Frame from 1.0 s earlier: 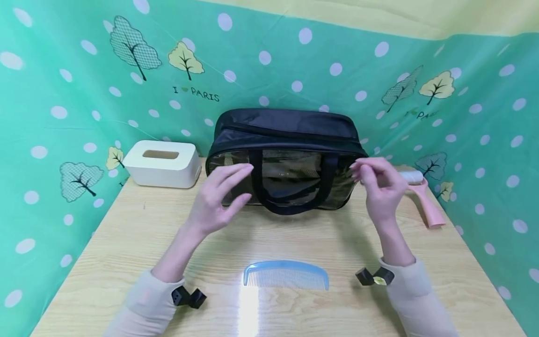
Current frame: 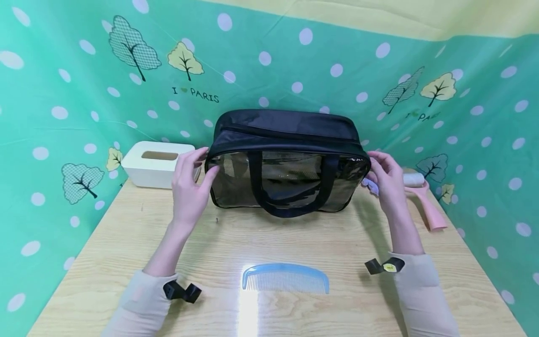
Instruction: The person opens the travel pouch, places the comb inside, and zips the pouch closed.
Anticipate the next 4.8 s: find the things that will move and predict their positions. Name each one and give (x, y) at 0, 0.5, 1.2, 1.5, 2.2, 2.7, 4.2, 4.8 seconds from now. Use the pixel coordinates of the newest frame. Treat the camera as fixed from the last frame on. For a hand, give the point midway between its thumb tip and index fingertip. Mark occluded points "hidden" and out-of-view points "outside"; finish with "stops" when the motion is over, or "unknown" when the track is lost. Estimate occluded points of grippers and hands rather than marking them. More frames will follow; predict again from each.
right hand: (368, 155) (361, 165) (360, 173) (362, 171) (368, 161) (365, 149) (327, 124) (306, 121)

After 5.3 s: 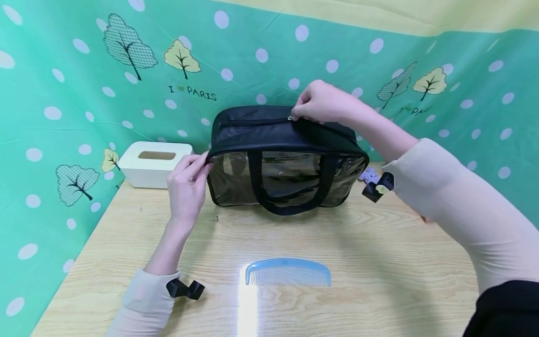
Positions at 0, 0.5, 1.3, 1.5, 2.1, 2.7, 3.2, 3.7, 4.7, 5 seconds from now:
right hand: (291, 115) (276, 116) (259, 115) (255, 115) (243, 117) (231, 116) (227, 116) (230, 113) (261, 157) (274, 180)

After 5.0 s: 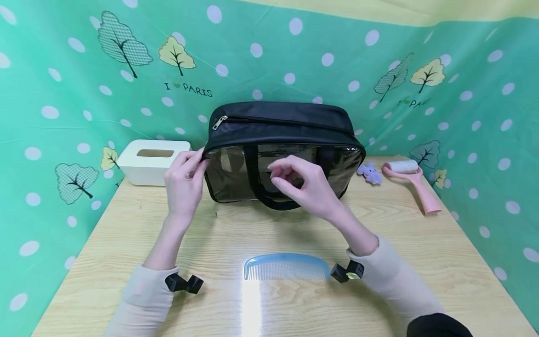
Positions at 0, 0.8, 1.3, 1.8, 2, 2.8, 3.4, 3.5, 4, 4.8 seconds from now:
light blue comb: (286, 265) (286, 265) (286, 265) (286, 265) (286, 265) (284, 265) (284, 263) (284, 262) (283, 260) (282, 254)
left hand: (203, 152) (202, 153) (203, 152) (203, 153) (203, 153) (203, 153) (203, 152) (203, 151) (206, 133) (223, 111)
right hand: (269, 175) (274, 222) (272, 243) (276, 259) (278, 264) (280, 266) (278, 264) (278, 264) (277, 261) (279, 254)

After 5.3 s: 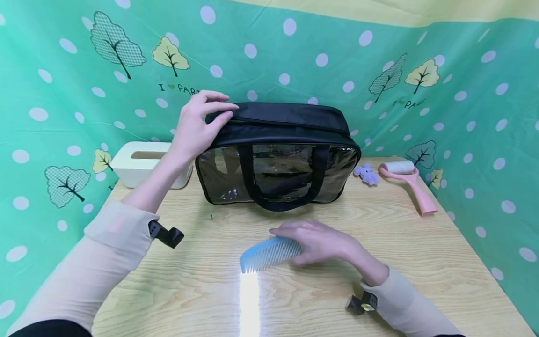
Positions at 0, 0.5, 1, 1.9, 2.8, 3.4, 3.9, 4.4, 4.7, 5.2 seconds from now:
light blue comb: (280, 250) (281, 242) (283, 230) (298, 206) (311, 155) (304, 118) (294, 110) (291, 116) (287, 119) (282, 122)
left hand: (230, 109) (236, 117) (236, 124) (238, 128) stops
right hand: (277, 248) (280, 242) (284, 232) (303, 208) (318, 157) (313, 118) (302, 108) (295, 114) (291, 116) (287, 118)

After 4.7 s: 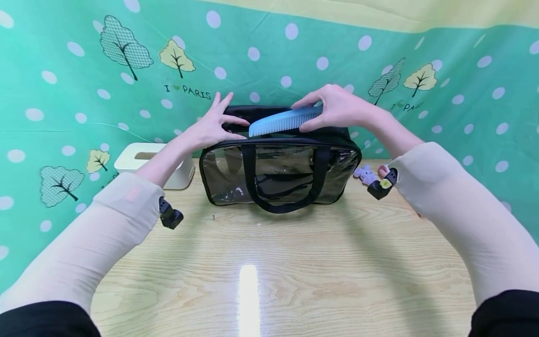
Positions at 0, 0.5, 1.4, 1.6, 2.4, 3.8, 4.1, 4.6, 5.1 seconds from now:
light blue comb: (290, 120) (285, 123) (282, 184) stops
left hand: (242, 130) (242, 129) (243, 127) (241, 124) (212, 121) (211, 145) stops
right hand: (293, 117) (289, 119) (288, 119) (287, 119) (282, 115) (220, 125) (220, 127) (224, 124) (227, 116)

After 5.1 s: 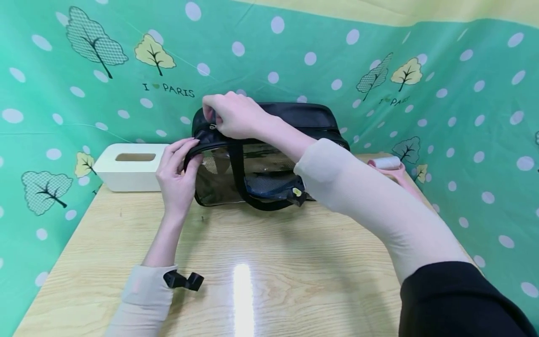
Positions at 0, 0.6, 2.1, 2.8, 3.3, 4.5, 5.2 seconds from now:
right hand: (211, 116) (220, 119) (239, 114) (260, 110) (276, 108) (307, 107) (317, 112)

